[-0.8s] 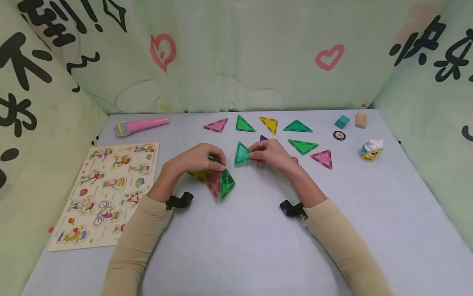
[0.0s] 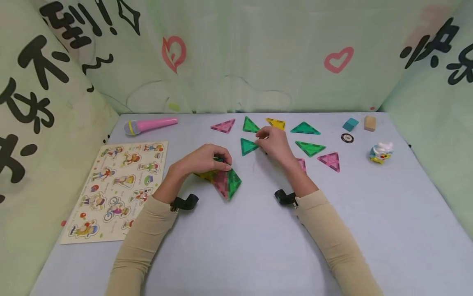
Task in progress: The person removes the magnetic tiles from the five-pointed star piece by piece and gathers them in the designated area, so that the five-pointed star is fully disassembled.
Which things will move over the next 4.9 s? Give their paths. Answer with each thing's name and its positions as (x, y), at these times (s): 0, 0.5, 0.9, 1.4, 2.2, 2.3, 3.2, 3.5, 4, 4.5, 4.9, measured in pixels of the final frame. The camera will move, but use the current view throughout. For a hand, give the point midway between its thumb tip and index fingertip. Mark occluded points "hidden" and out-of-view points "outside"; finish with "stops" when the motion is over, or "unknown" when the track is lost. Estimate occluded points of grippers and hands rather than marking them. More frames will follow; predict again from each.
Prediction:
green triangle tile: (234, 183) (233, 182) (233, 182) (234, 181) (234, 178) (233, 178) (236, 177) (240, 176) (238, 146) (208, 139) (208, 141)
right hand: (261, 139) (246, 171) (245, 179) (248, 182) (246, 183) (247, 183) (248, 173) (253, 171) (250, 146) (222, 139) (231, 142)

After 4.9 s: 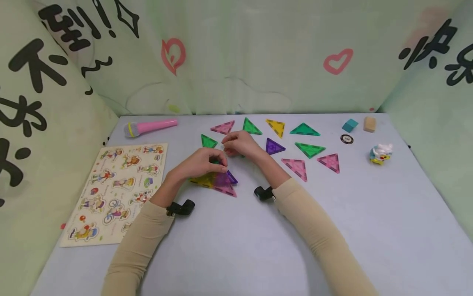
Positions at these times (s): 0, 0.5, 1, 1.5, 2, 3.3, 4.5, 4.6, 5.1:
purple triangle tile: (227, 178) (227, 179) (227, 177) (228, 176) (235, 170) (234, 152) (226, 152) stops
pink triangle tile: (226, 189) (226, 189) (229, 186) (231, 185) (238, 181) (224, 176) (182, 149) (182, 148) (185, 146)
yellow triangle tile: (205, 181) (205, 181) (207, 180) (209, 183) (211, 184) (198, 190) stops
teal right triangle tile: hidden hidden hidden (200, 178) (200, 182) (189, 183) stops
left hand: (234, 168) (233, 167) (234, 165) (232, 169) (230, 170) (224, 175) (185, 150) (185, 148) (194, 152)
right hand: (230, 144) (245, 170) (241, 177) (243, 176) (251, 172) (250, 155) (241, 174) (239, 175) (238, 177)

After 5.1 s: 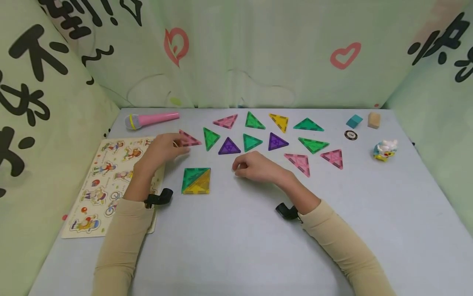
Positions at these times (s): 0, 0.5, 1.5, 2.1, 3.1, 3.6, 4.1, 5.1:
yellow triangle tile: (200, 184) (200, 185) (216, 179) (223, 177) (226, 182) (227, 185) (229, 188) (231, 187)
teal right triangle tile: (192, 175) (195, 174) (208, 170) (214, 168) (217, 173) (215, 171) (189, 161) (180, 162)
left hand: (196, 146) (202, 177) (216, 174) (223, 173) (227, 177) (225, 175) (194, 161) (225, 175)
right hand: (241, 172) (235, 182) (235, 176) (237, 173) (232, 169) (235, 172) stops

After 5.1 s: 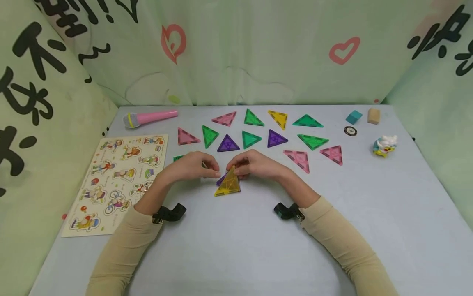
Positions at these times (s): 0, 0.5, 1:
yellow triangle tile: (230, 184) (230, 178) (216, 173)
purple triangle tile: (223, 180) (236, 178) (237, 173)
left hand: (224, 173) (232, 180) (219, 175)
right hand: (237, 170) (240, 165) (245, 163)

